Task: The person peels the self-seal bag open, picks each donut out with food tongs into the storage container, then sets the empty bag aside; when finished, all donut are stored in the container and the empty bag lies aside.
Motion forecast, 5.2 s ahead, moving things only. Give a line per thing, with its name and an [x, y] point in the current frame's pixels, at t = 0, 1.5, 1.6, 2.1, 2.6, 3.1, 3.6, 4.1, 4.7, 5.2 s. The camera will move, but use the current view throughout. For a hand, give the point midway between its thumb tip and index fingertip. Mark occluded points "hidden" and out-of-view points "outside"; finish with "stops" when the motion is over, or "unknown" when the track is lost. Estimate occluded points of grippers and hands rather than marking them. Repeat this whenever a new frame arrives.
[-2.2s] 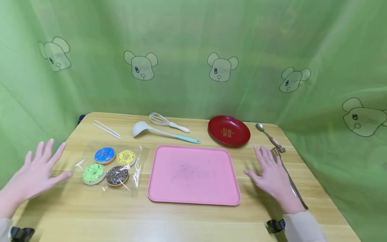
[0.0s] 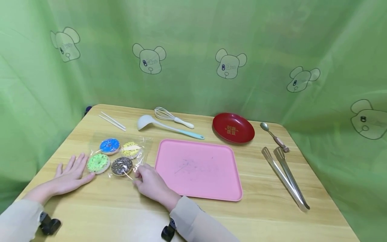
right hand: [146, 179] [149, 173] [147, 172] [152, 172] [160, 172] [154, 163] [156, 162] [163, 165] [157, 156] [158, 156]

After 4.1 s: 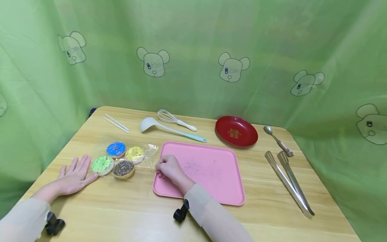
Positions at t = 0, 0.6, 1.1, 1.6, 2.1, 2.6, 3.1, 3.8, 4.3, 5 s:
right hand: [166, 167] [159, 158] [161, 158] [167, 158] [170, 154] [164, 151] [170, 150] [199, 149] [232, 158] [285, 174]

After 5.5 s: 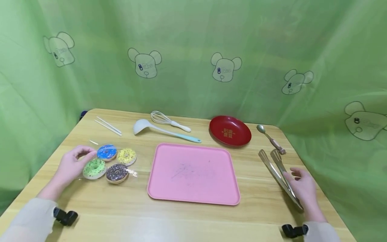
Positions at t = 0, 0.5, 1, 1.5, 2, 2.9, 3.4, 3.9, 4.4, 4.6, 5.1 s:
metal food tongs: [281, 177] [278, 174] [271, 169] [242, 167] [212, 168] [168, 177] [161, 172] [157, 168] [153, 165] [153, 166] [164, 168]
right hand: [295, 170] [289, 173] [280, 166] [252, 166] [222, 168] [179, 177] [170, 172] [166, 170] [160, 168] [161, 168] [172, 168]

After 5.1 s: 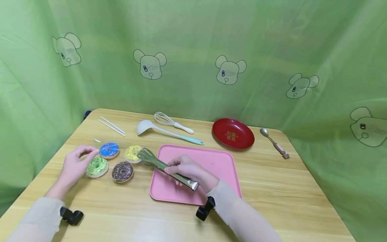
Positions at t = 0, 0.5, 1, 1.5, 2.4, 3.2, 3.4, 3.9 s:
metal food tongs: [167, 169] [176, 170] [193, 174] [218, 175] [244, 186] [245, 173] [237, 168] [210, 169]
yellow frosted donut: [134, 154] [140, 155] [154, 156] [182, 152] [210, 161] stops
right hand: [174, 170] [184, 170] [201, 173] [227, 175] [253, 185] [254, 173] [247, 169] [219, 169]

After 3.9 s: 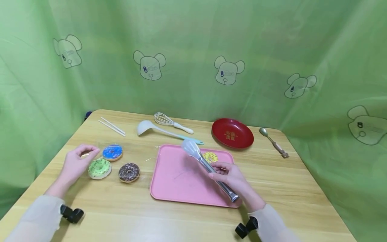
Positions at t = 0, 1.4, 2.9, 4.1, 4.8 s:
metal food tongs: [209, 168] [168, 172] [166, 170] [188, 166] [215, 174]
chocolate sprinkled donut: [129, 173] [129, 173] [130, 168] [151, 156] [179, 161]
right hand: [219, 168] [178, 173] [177, 171] [199, 167] [226, 174]

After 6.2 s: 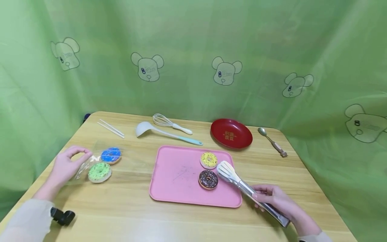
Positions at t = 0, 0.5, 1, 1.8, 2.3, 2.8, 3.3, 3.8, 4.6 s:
metal food tongs: [250, 192] [235, 182] [204, 176] [177, 179] [164, 172] [152, 164] [143, 162] [144, 162] [134, 161]
left hand: [102, 152] [102, 151] [100, 152] [103, 153] [107, 154] stops
right hand: [260, 191] [246, 182] [214, 176] [186, 179] [174, 173] [163, 167] [154, 164] [155, 164] [145, 163]

